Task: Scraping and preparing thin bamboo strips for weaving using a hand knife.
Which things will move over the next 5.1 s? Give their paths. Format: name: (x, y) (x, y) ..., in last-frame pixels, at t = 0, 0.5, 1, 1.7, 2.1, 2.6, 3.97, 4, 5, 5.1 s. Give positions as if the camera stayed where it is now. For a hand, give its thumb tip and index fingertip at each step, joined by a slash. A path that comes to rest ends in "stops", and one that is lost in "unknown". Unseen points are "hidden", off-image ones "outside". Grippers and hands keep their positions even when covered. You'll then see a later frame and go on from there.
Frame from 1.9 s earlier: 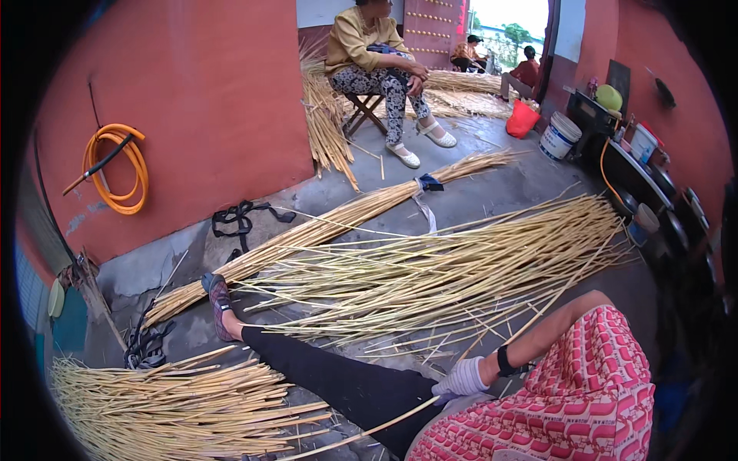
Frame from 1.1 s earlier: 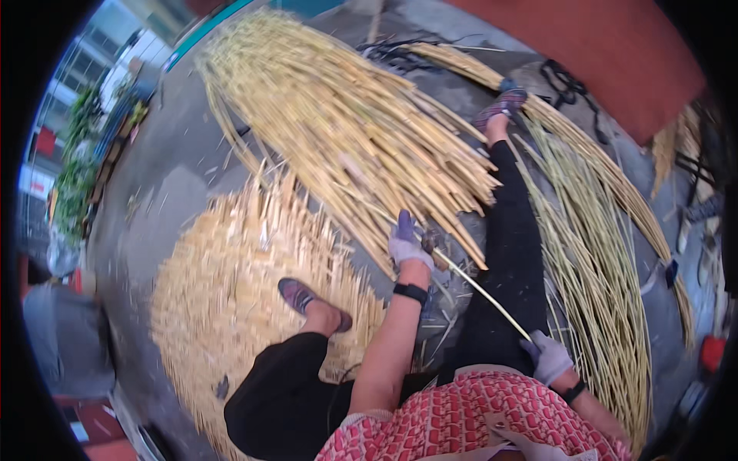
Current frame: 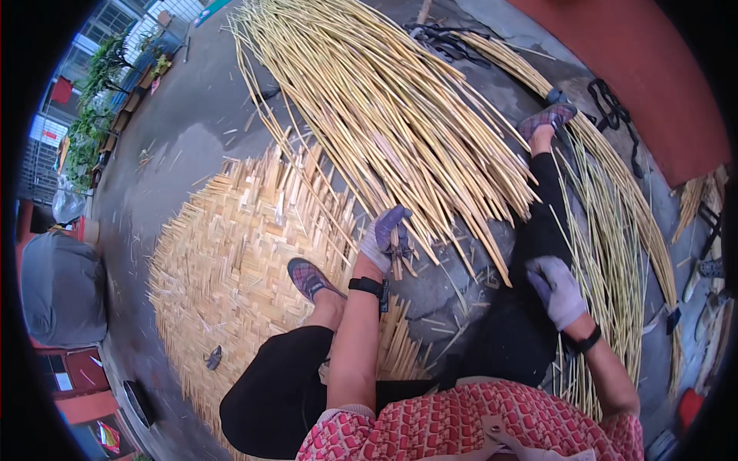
wooden-handled splitting knife: (397, 251) (367, 241) hidden hidden hidden (429, 352) (392, 301) (389, 289) (505, 282) (447, 236)
thin bamboo strip: hidden hidden hidden hidden hidden (382, 242) (342, 245) (338, 237) (488, 260) (456, 250)
left hand: (401, 211)/(405, 219) (359, 232)/(354, 234) (392, 178)/(380, 173) (432, 212)/(426, 209) (448, 219)/(446, 219) (433, 299)/(440, 306) (349, 264)/(384, 271) (346, 256)/(380, 263) (460, 221)/(466, 226) (422, 198)/(431, 208)
right hand: (532, 272)/(535, 260) (469, 311)/(468, 305) (469, 308)/(467, 305) (459, 333)/(458, 328) (452, 339)/(453, 332) (415, 234)/(420, 243) (375, 264)/(382, 265) (389, 269)/(397, 266) (549, 376)/(549, 375) (558, 411)/(561, 411)

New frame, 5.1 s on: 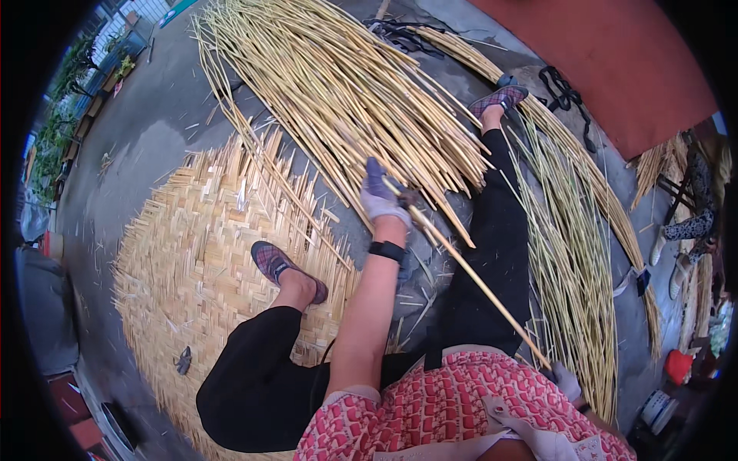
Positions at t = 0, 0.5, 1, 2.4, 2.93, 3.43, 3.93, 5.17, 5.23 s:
wooden-handled splitting knife: (407, 201) (411, 206) (439, 230) (420, 319) (343, 256) (379, 175) (414, 209) (404, 194) (374, 179)
thin bamboo strip: (417, 213) (422, 222) (462, 255) hidden hidden hidden hidden hidden hidden
thin bamboo strip: hidden hidden hidden (346, 208) (299, 195) (389, 187) (443, 236) (420, 218) (411, 218)
left hand: (381, 165)/(391, 175) (399, 164)/(408, 178) (424, 187)/(429, 196) (368, 261)/(403, 277) (297, 208)/(328, 214) (339, 159)/(367, 160) (395, 176)/(401, 172) (386, 161)/(392, 172) (351, 145)/(355, 157)
right hand: (543, 368)/(547, 369) (541, 381)/(542, 381) (525, 355)/(528, 350) (295, 159)/(300, 172) (342, 202)/(337, 195) (486, 296)/(493, 284) (532, 334)/(537, 325) (530, 363)/(533, 364) (539, 376)/(542, 380)

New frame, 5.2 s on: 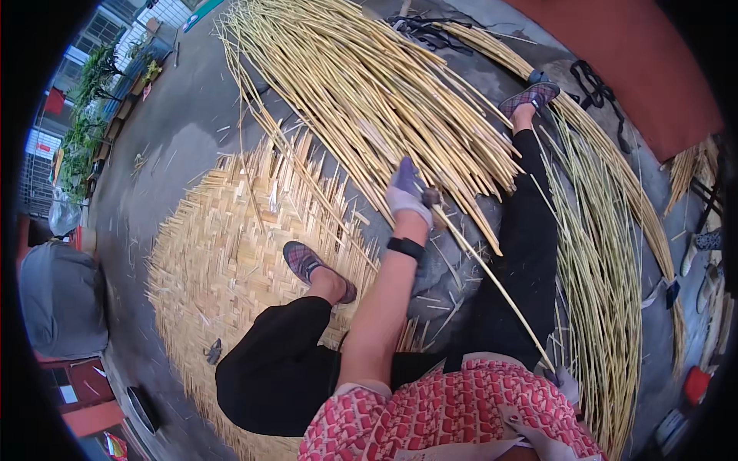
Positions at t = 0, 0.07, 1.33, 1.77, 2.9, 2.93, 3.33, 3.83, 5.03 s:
wooden-handled splitting knife: (432, 199) (403, 183) (438, 347) (423, 355) (442, 185) (463, 204) (403, 191) (393, 195) (412, 256)
thin bamboo strip: hidden hidden (364, 221) (355, 235) (464, 207) (476, 219) (427, 210) (414, 216) hidden
left hand: (414, 166)/(420, 177) (378, 150)/(383, 162) (404, 288)/(437, 302) (371, 291)/(410, 290) (408, 140)/(419, 153) (434, 156)/(439, 167) (372, 156)/(386, 167) (380, 165)/(392, 171) (421, 217)/(418, 228)
right hand: (550, 374)/(554, 376) (558, 388)/(561, 393) (317, 173)/(321, 179) (320, 194)/(326, 191) (581, 392)/(591, 382) (575, 369)/(584, 360) (564, 375)/(572, 378) (561, 394)/(569, 393) (534, 206)/(530, 195)

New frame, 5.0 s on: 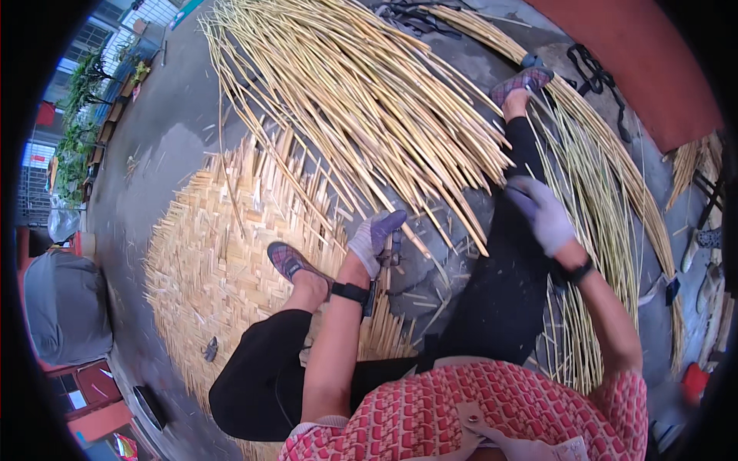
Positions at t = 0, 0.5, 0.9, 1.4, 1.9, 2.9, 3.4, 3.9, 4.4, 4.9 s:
wooden-handled splitting knife: (389, 259) (424, 362) (380, 311) (418, 202) (462, 232) (302, 184) (374, 240) stops
thin bamboo strip: (352, 165) (343, 217) (308, 203) (380, 178) (473, 242) (518, 216) hidden hidden hidden hidden
thin bamboo strip: hidden hidden hidden hidden hidden hidden hidden hidden (339, 214) (374, 244)
left hand: (400, 216)/(397, 227) (378, 297)/(414, 313) (334, 254)/(367, 264) (383, 158)/(397, 171) (422, 179)/(431, 185) (282, 160)/(294, 168) (266, 192)/(268, 188) (279, 195)/(286, 196) outside (285, 407)/(287, 406)
right hand: (523, 203)/(519, 191) (312, 183)/(304, 162) (320, 235)/(326, 222) (484, 295)/(500, 292) (548, 336)/(552, 329) (598, 370)/(592, 373) (627, 243)/(621, 239) (436, 163)/(430, 158) (326, 214)/(331, 216) (379, 262)/(382, 256)

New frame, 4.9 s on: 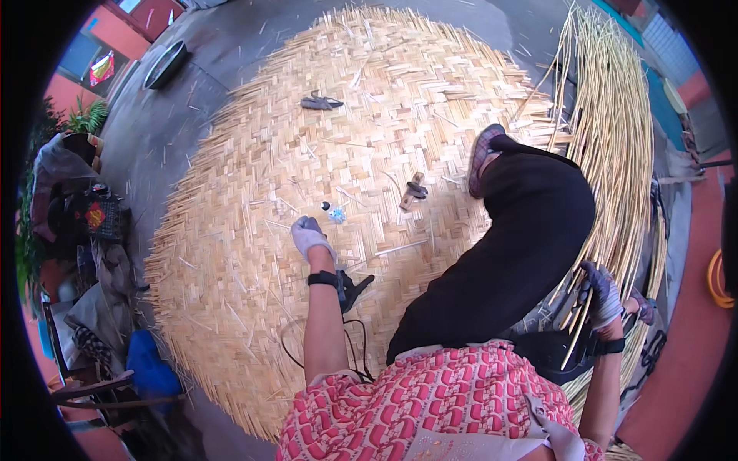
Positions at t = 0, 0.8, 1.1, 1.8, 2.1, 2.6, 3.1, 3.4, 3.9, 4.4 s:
wooden-handled splitting knife: (413, 191) (427, 190) (491, 170) (573, 311) (566, 290) (575, 223) (605, 221) (584, 329) (579, 302) (586, 295)
thin bamboo strip: (600, 259) (587, 283) (591, 258) (607, 202) (598, 203) (587, 182) (601, 248) (591, 299) (577, 308) (576, 306)
left hand: (311, 215)/(311, 215) (431, 174)/(429, 174) (488, 153)/(481, 135) (595, 259)/(583, 289) (584, 242)/(576, 267) (587, 188)/(582, 213) (620, 201)/(609, 210) (609, 285)/(604, 280) (592, 258)/(592, 259) (602, 273)/(596, 274)
right hand: (592, 268)/(586, 266) (587, 281)/(583, 287) (583, 270)/(580, 276) (609, 192)/(597, 198) (586, 205)/(583, 213) (607, 209)/(592, 206) (496, 454)/outside (537, 397)/(538, 397) (520, 419)/(518, 425) (504, 421)/(501, 426)

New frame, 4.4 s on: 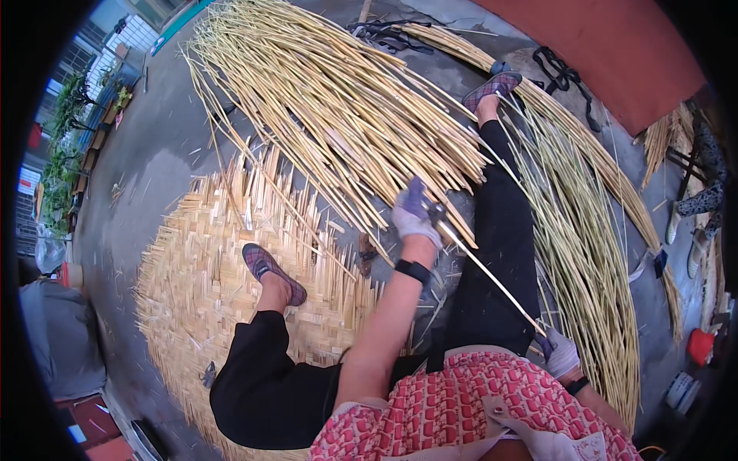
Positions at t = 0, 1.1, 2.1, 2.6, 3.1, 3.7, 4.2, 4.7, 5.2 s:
wooden-handled splitting knife: (437, 214) (430, 340) (335, 157) (410, 198) (366, 196) (438, 230) (296, 221) (422, 290) (368, 288)
thin bamboo strip: hidden (341, 218) (362, 183) (420, 209) (392, 219) (445, 242) hidden hidden hidden
thin bamboo strip: hidden hidden hidden hidden hidden hidden hidden (356, 188) (321, 219)
left hand: (417, 186)/(418, 191) (406, 286)/(426, 301) (306, 136)/(319, 147) (372, 178)/(384, 173) (360, 173)/(367, 179) (397, 194)/(401, 199) (292, 203)/(291, 212) (420, 235)/(423, 245) (325, 246)/(355, 257)
right hand: (542, 340)/(546, 342) (286, 177)/(294, 192) (565, 333)/(576, 332) (551, 321)/(559, 322) (558, 356)/(568, 358) (533, 325)/(541, 325) (611, 305)/(615, 295) (337, 172)/(328, 175) (326, 227)/(326, 219)

